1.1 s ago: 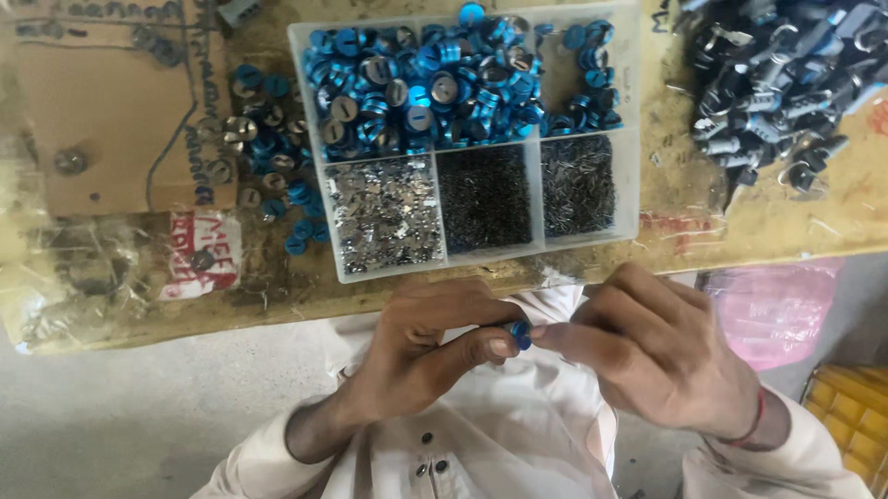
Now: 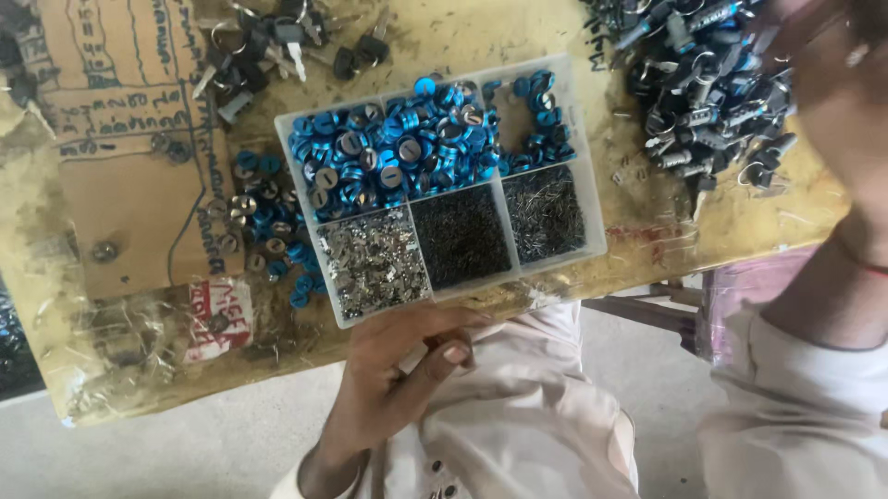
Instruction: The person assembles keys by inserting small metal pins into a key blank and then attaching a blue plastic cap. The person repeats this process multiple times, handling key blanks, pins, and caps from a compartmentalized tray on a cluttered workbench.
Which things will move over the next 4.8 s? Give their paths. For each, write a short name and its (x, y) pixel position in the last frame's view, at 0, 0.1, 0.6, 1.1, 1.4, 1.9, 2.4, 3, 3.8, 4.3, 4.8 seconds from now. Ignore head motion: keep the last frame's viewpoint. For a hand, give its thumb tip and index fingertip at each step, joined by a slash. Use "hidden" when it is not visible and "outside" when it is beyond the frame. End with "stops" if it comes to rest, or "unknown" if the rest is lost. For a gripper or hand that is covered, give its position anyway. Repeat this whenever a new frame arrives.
grey metal lock cylinder: hidden hidden (689, 142) (497, 325) (500, 344) (496, 351) (447, 362) (464, 359) (394, 321) (341, 328) (356, 339)
black-headed keys on a ring: hidden hidden (789, 120) (555, 303) (547, 339) (537, 345) (554, 356) (577, 371) (435, 349) (451, 334) (415, 371)
round blue lock cap: hidden hidden (711, 138) (517, 321) (519, 342) (514, 350) (464, 357) (482, 357) (397, 312) (345, 320) (365, 333)
left hand: (460, 344)/(476, 317) (459, 332)/(472, 308) (467, 328)/(482, 297) (516, 344)/(515, 307) (516, 365)/(517, 332) (512, 369)/(514, 342) (442, 360)/(458, 337) (470, 369)/(482, 337) (397, 329)/(401, 301) (329, 335)/(352, 308) (360, 351)/(360, 312)

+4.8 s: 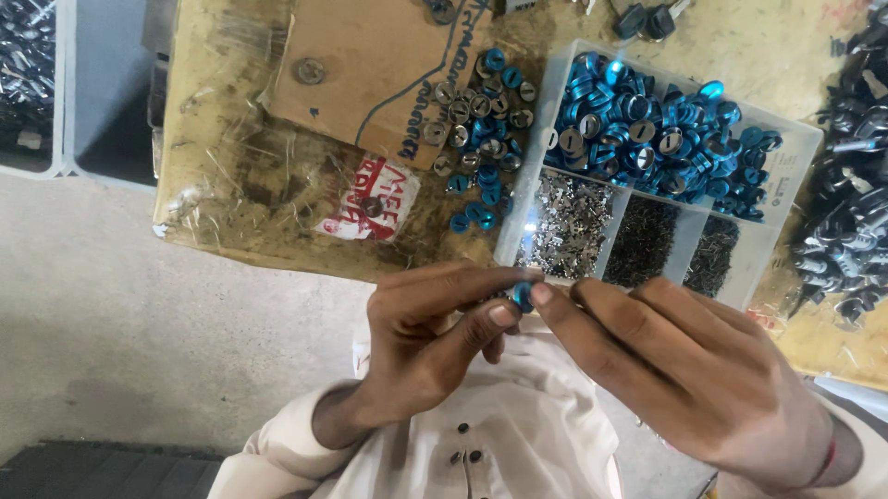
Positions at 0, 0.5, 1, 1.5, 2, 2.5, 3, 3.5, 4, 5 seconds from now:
grey metal lock cylinder: (509, 297) (506, 270) (509, 257) (512, 245) (533, 256) (514, 248) (505, 247) (497, 228) (498, 267) (576, 342)
black-headed keys on a ring: (587, 358) (526, 371) (552, 355) (577, 340) (602, 325) (557, 324) (536, 320) (566, 255) (591, 184) (720, 349)
round blue lock cap: (523, 295) (514, 263) (477, 209) (519, 241) (543, 252) (520, 242) (513, 243) (525, 221) hidden hidden
left hand: (510, 310)/(525, 272) (506, 280)/(516, 248) (466, 217)/(477, 190) (509, 258)/(524, 237) (538, 280)/(562, 250) (520, 262)/(537, 227) (510, 255)/(521, 218) (495, 241)/(502, 203) (489, 279)/(522, 251) (562, 347)/(571, 329)
right hand: (599, 342)/(558, 286) (539, 299)/(547, 251) (507, 241)/(499, 191) (500, 278)/(536, 225) (519, 297)/(568, 238) (498, 274)/(541, 226) (503, 275)/(535, 224) (494, 272)/(538, 201) (527, 179)/(556, 150) (709, 316)/(727, 297)

